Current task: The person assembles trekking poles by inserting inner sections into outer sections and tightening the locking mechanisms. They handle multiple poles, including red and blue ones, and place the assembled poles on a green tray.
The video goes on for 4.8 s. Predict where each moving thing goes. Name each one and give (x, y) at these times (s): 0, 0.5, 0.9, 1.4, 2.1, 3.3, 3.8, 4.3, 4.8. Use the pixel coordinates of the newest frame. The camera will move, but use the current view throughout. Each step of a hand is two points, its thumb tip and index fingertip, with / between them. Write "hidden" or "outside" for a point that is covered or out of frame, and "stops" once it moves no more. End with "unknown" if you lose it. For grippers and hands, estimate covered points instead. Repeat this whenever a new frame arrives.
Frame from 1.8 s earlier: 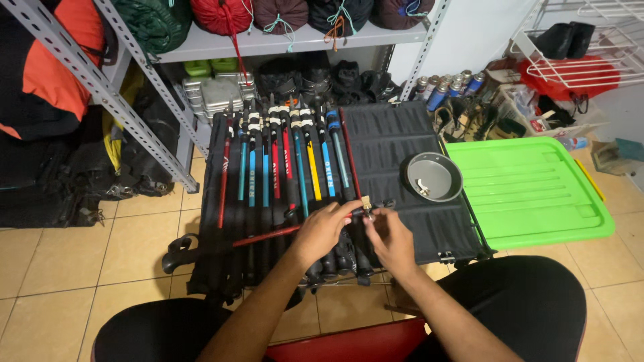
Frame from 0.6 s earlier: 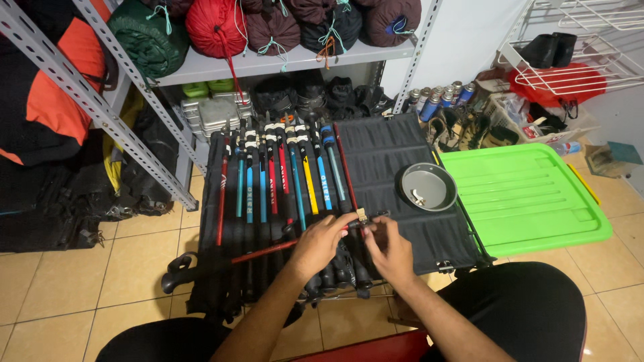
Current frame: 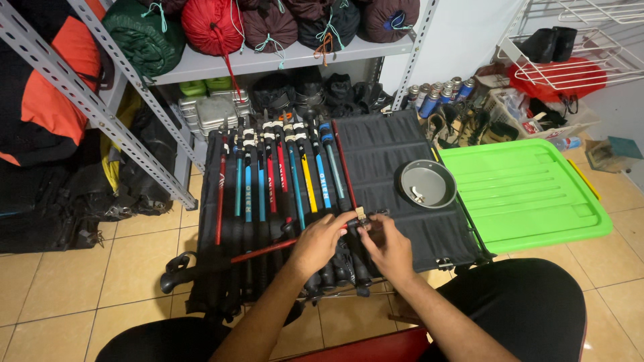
right hand: (360, 232)/(373, 219) (361, 232)/(371, 219) (361, 232)/(371, 219) (359, 232)/(372, 218) (357, 234)/(373, 218) (364, 229)/(366, 224) (363, 230)/(367, 224) (367, 226)/(366, 222) (362, 228)/(360, 224)

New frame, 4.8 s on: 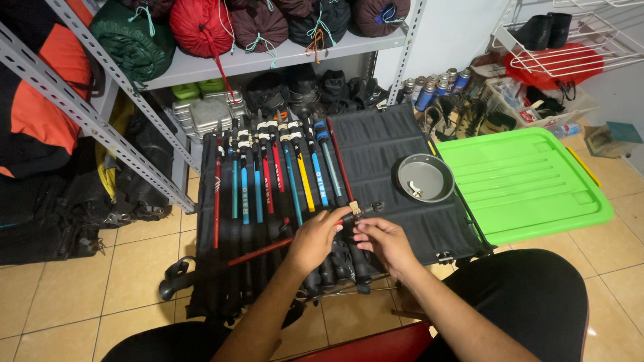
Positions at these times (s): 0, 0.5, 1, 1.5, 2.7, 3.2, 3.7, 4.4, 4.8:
red trekking pole with black handle: (260, 252) (262, 254) (263, 253) (262, 254) (264, 255) (264, 254) (264, 254) (248, 238) (240, 242)
red inner pole section: (374, 207) (376, 211) (375, 213) (373, 216) (381, 222) (381, 222) (374, 223) (377, 239) (373, 238)
small beige lock lever: (354, 207) (356, 210) (356, 212) (359, 213) (393, 182) (422, 187) stops
left hand: (340, 227)/(351, 209) (341, 231)/(351, 213) (343, 232)/(353, 214) (344, 233)/(354, 216) (347, 238)/(357, 222) (346, 239)/(357, 223) (344, 238)/(357, 223) (360, 248)/(359, 232) (355, 244)/(354, 231)
right hand: (359, 227)/(358, 222) (427, 178)/(428, 171) (425, 193)/(424, 189) (376, 208)/(372, 201) (391, 189)/(391, 184) (425, 191)/(426, 189) (376, 226)/(378, 226) (374, 247)/(379, 242) (372, 243)/(376, 239)

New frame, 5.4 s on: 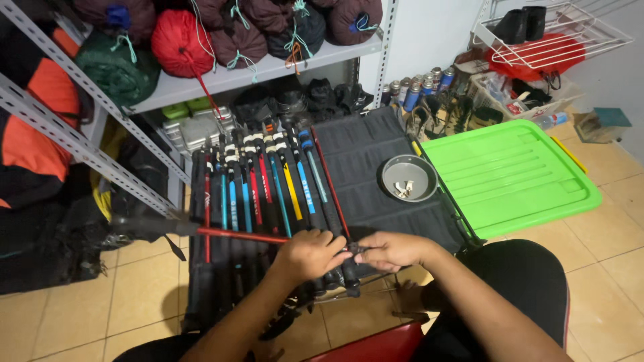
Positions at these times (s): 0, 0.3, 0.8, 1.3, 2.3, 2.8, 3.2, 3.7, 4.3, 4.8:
red trekking pole with black handle: (231, 234) (230, 219) (219, 245) (213, 254) (214, 248) (212, 266) (217, 268) (217, 262) (229, 281) (226, 266)
red inner pole section: (362, 248) (365, 247) (352, 233) (346, 235) (359, 248) (352, 243) (355, 237) (363, 244) (364, 241) (369, 234)
left hand: (347, 255)/(336, 244) (351, 248)/(331, 244) (347, 233)/(325, 242) (338, 228)/(320, 247) (341, 258)/(341, 246) (338, 250)/(334, 248) (343, 239)/(342, 248) (347, 253)/(342, 248) (349, 241)/(346, 258) (351, 245)/(345, 242)
right hand: (359, 259)/(366, 266) (358, 256)/(360, 256) (358, 240)/(356, 229) (351, 238)/(351, 230) (355, 254)/(347, 247) (356, 245)/(362, 239) (363, 238)/(361, 225) (361, 251)/(356, 238) (366, 239)/(366, 230) (375, 238)/(369, 226)

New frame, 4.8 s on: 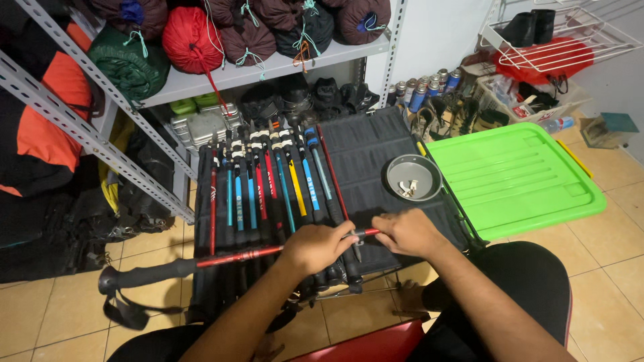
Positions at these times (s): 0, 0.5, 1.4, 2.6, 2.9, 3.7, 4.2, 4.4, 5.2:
red trekking pole with black handle: (231, 258) (227, 255) (227, 276) (231, 273) (227, 273) (234, 274) (232, 272) (218, 272) (248, 257)
red inner pole section: (372, 231) (384, 243) (372, 238) (423, 214) (425, 210) (436, 211) (437, 209) (452, 202) (399, 224)
left hand: (354, 240)/(349, 238) (355, 254)/(352, 245) (352, 251)/(347, 244) (339, 248)/(335, 239) (335, 247)/(332, 238) (342, 247)/(338, 236) (344, 246)/(339, 237) (329, 240)/(324, 240) (331, 236)/(327, 226)
right hand: (378, 235)/(372, 223) (395, 260)/(395, 263) (369, 244)/(378, 238) (363, 242)/(383, 234) (367, 238)/(385, 230) (365, 242)/(384, 231) (370, 240)/(392, 231) (385, 228)/(400, 218) (352, 238)/(348, 217)

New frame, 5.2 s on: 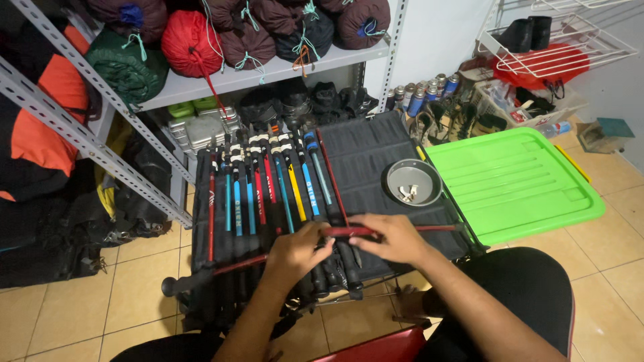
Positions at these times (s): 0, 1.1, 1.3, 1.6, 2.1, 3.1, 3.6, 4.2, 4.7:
red trekking pole with black handle: (247, 263) (246, 262) (244, 262) (245, 262) (248, 264) (243, 263) (244, 261) (230, 261) (228, 262)
red inner pole section: (399, 230) (429, 216) (431, 215) (431, 218) (429, 223) (423, 224) (404, 230) (375, 201) (370, 204)
left hand: (331, 242)/(327, 232) (327, 236)/(326, 220) (325, 235)/(324, 219) (324, 235)/(323, 218) (339, 247)/(340, 233) (329, 239)/(325, 226) (321, 238)/(323, 223) (294, 222)/(297, 208) (291, 225)/(294, 208)
right hand: (352, 244)/(348, 222) (374, 222)/(386, 222) (374, 222)/(387, 222) (370, 226)/(383, 225) (354, 242)/(364, 235) (369, 231)/(380, 227) (358, 235)/(351, 223) (403, 210)/(406, 199) (397, 212)/(399, 206)

